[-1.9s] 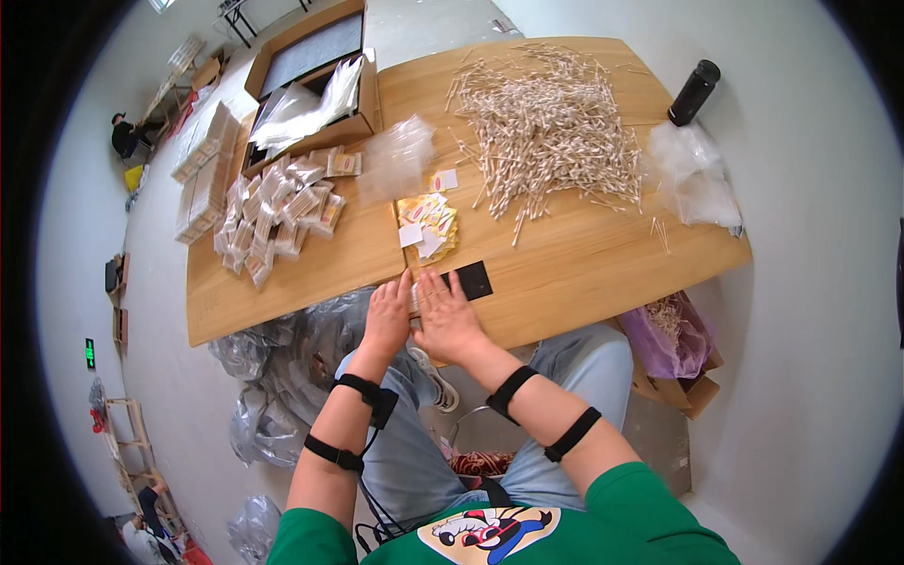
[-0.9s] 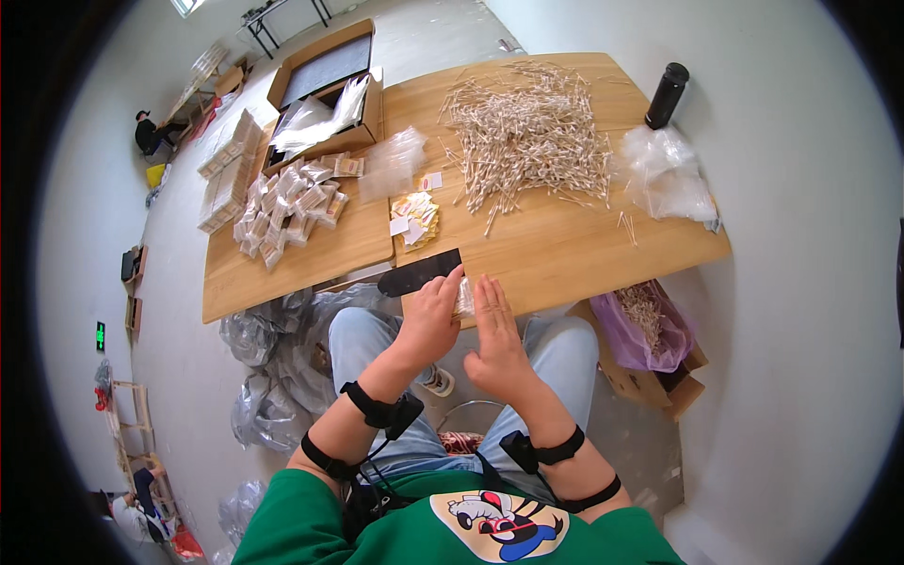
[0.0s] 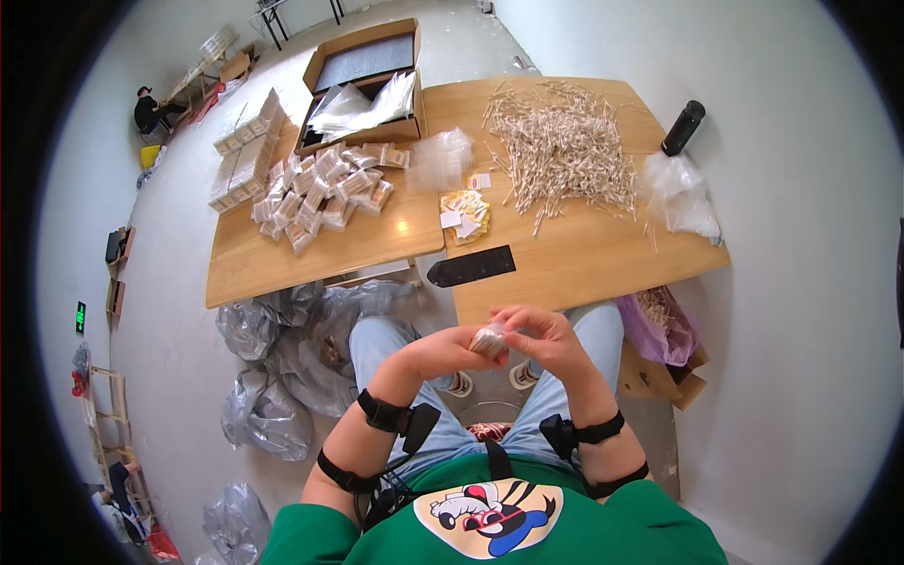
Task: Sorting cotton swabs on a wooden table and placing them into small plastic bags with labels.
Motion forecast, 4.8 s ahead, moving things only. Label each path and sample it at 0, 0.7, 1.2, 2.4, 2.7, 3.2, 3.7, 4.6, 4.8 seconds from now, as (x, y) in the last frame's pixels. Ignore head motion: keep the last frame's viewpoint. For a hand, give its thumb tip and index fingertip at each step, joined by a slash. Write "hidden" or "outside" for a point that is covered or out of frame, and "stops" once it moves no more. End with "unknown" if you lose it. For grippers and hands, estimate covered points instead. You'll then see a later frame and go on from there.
small plastic bag filled with cotton swabs: (489, 340) (526, 298) (524, 285) (520, 309) (522, 307) (526, 306) (518, 300) stops
left hand: (493, 367)/(507, 358) (531, 297)/(533, 286) (529, 284)/(530, 273) (519, 289)/(517, 291) (518, 286)/(515, 290) (527, 301)/(522, 297) (516, 289)/(509, 289) (505, 283)/(515, 286) (502, 283)/(513, 285)
right hand: (505, 336)/(506, 332) (548, 294)/(549, 294) (542, 273)/(544, 271) (526, 296)/(531, 295) (537, 297)/(542, 296) (536, 299)/(542, 299) (523, 288)/(529, 289) (520, 282)/(524, 286) (520, 281)/(523, 285)

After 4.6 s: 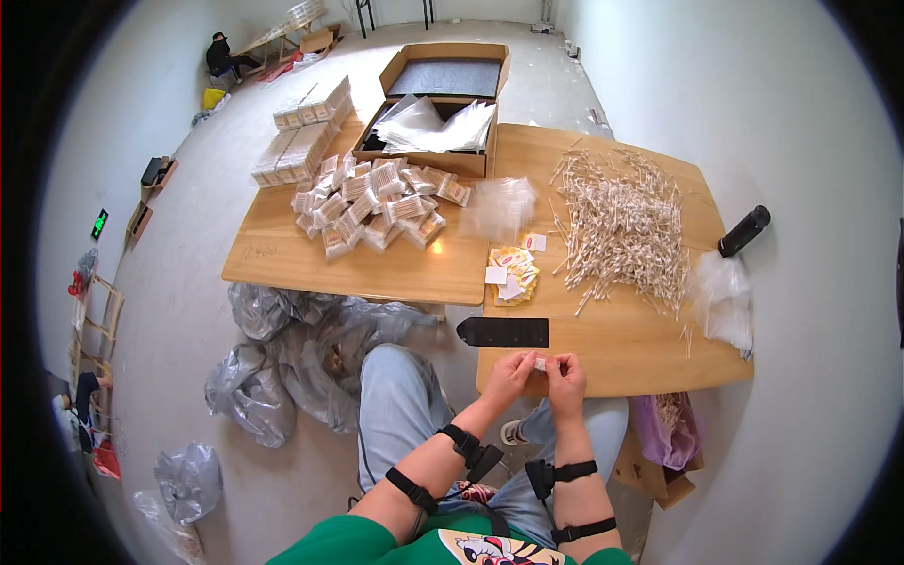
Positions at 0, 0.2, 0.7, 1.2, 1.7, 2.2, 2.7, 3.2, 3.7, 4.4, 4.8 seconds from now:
small plastic bag filled with cotton swabs: (538, 373) (537, 372) (540, 371) (537, 381) (370, 215) hidden hidden hidden hidden hidden hidden
small clear plastic bag: hidden hidden hidden hidden hidden hidden (480, 218) (546, 345) (540, 431) (554, 481) (547, 486)
left hand: (532, 356)/(541, 359) (530, 356)/(539, 358) (534, 356)/(543, 359) (535, 350)/(545, 358) (346, 224)/(363, 234) (492, 252)/(491, 231) (473, 247)/(464, 220) (527, 390)/(535, 350) (525, 410)/(521, 409) (526, 450)/(524, 453) (519, 446)/(519, 449)
right hand: (547, 357)/(550, 362) (548, 357)/(550, 361) (547, 359)/(549, 363) (559, 361)/(555, 369) (582, 345)/(582, 349) (572, 340)/(581, 330) (568, 340)/(577, 331) (550, 354)/(545, 351) (530, 422)/(519, 426) (542, 444)/(532, 454) (566, 456)/(545, 466)

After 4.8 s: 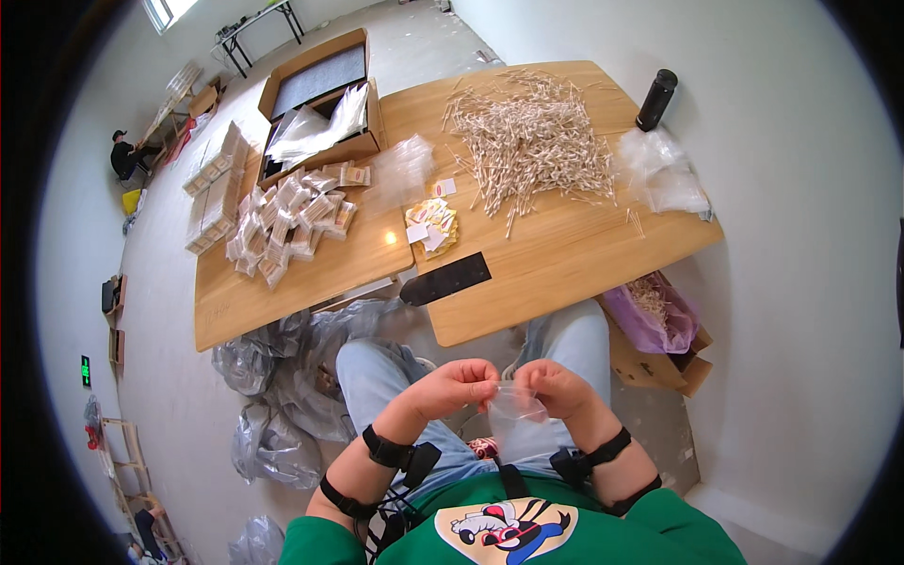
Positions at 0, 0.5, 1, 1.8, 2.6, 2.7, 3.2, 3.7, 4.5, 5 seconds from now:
small clear plastic bag: (514, 411) (471, 379) (402, 312) (400, 289) (424, 289) stops
couple of cotton swabs: (634, 222) (634, 222) (634, 222) (634, 222) (623, 213) (626, 217) (665, 293) hidden hidden hidden
left hand: (490, 384)/(493, 387) (472, 372)/(481, 362) (417, 332)/(401, 312) (427, 295)/(428, 266) (507, 277)/(498, 253) stops
right hand: (535, 376)/(521, 394) (504, 400)/(470, 388) (521, 279)/(511, 265) (524, 270)/(521, 259) (622, 223)/(631, 221) (626, 226)/(631, 225) (664, 304)/(666, 296) (615, 185)/(618, 164) (670, 175)/(670, 178) (641, 227)/(648, 210)

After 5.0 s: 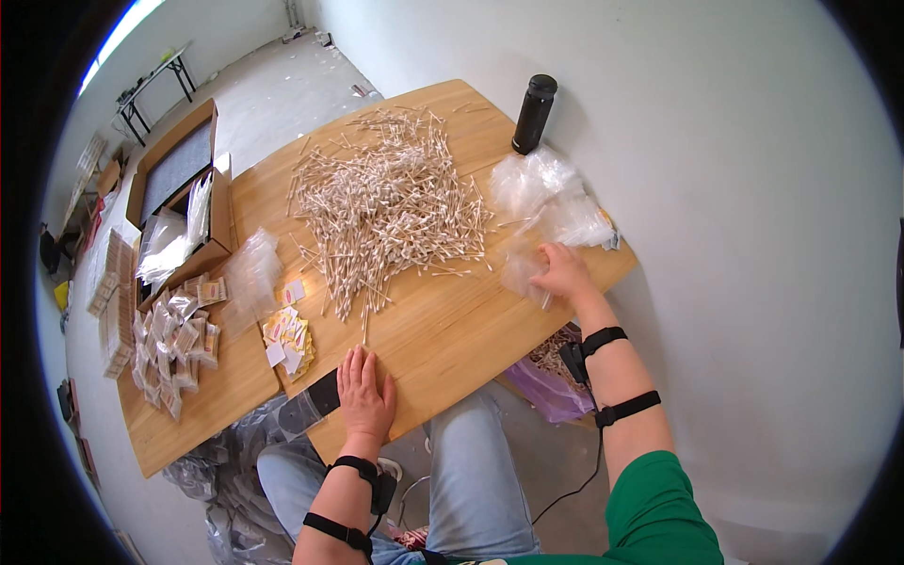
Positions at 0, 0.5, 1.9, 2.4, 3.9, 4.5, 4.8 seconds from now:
few small clear plastic bags: (527, 275) (484, 292) (427, 350) (225, 282) hidden hidden hidden
pile of loose cotton swabs: (390, 205) (390, 205) (390, 205) (390, 205) (370, 204) stops
right hand: (534, 273)/(541, 251) (495, 300)/(496, 291) (430, 352)/(418, 327) (440, 342)/(433, 327) (417, 245)/(436, 220) (503, 219)/(496, 202) (523, 191)/(517, 179)

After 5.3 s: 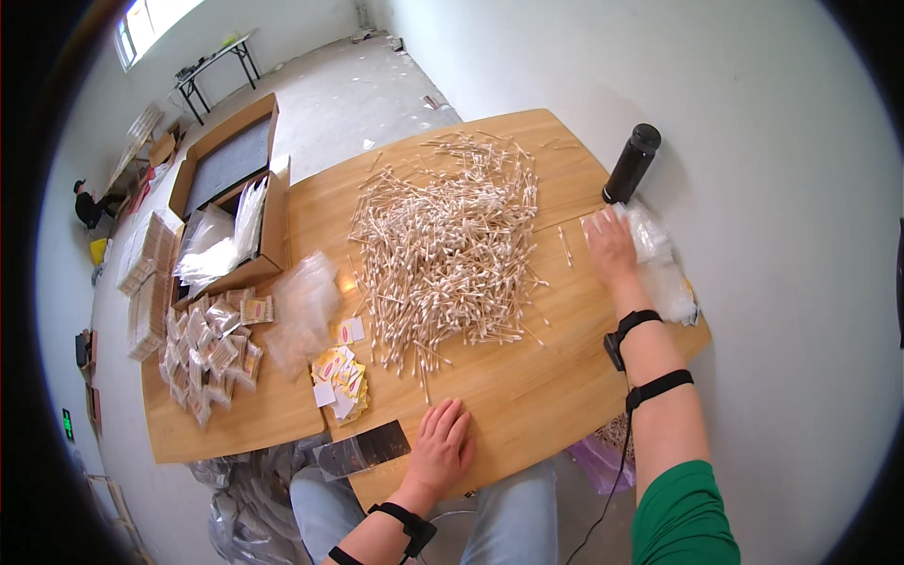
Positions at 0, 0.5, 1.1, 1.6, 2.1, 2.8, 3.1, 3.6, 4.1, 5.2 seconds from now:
pile of loose cotton swabs: (445, 251) (457, 245) (455, 264) (461, 268) (461, 285) (462, 283) (461, 280) (476, 262) (480, 269) (513, 269)
left hand: (470, 439)/(467, 415) (437, 391)/(436, 366) (388, 175)/(380, 168) (420, 208)/(432, 201) (410, 180)/(404, 170) (457, 149)/(452, 137) (471, 189)/(477, 182) (464, 178)/(453, 182) (499, 162)/(509, 145) (543, 162)/(545, 153)
right hand: (591, 240)/(588, 221) (544, 258)/(545, 244) (534, 274)/(544, 247) (533, 274)/(541, 248) (563, 185)/(570, 182) (543, 235)/(558, 211) (550, 231)/(562, 210) (566, 269)/(556, 273) (552, 264)/(544, 276) (549, 259)/(541, 272)

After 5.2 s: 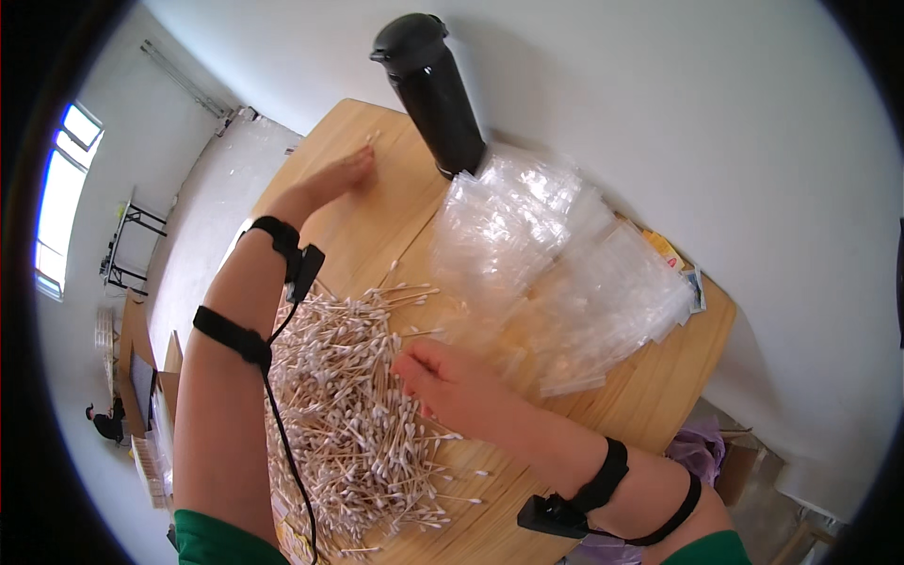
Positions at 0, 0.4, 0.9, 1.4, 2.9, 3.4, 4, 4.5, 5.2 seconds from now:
pile of loose cotton swabs: (346, 417) (335, 437) (301, 483) (313, 486) (324, 461) stops
cotton swab: hidden hidden hidden hidden (428, 528) (415, 547) (400, 556) outside outside
left hand: (367, 172)/(372, 154) (377, 343)/(387, 318) (291, 493)/(276, 460) (388, 546)/(343, 535) outside/(372, 560) outside/(374, 558) outside/(372, 560) outside/(384, 563) outside
right hand: (394, 362)/(403, 376) (432, 329)/(427, 319) (398, 350)/(395, 310) (475, 404)/(474, 365) (434, 534)/(418, 520) (424, 554)/(410, 547) (427, 558)/(415, 557) (417, 556)/(414, 555) (421, 546)/(411, 543)

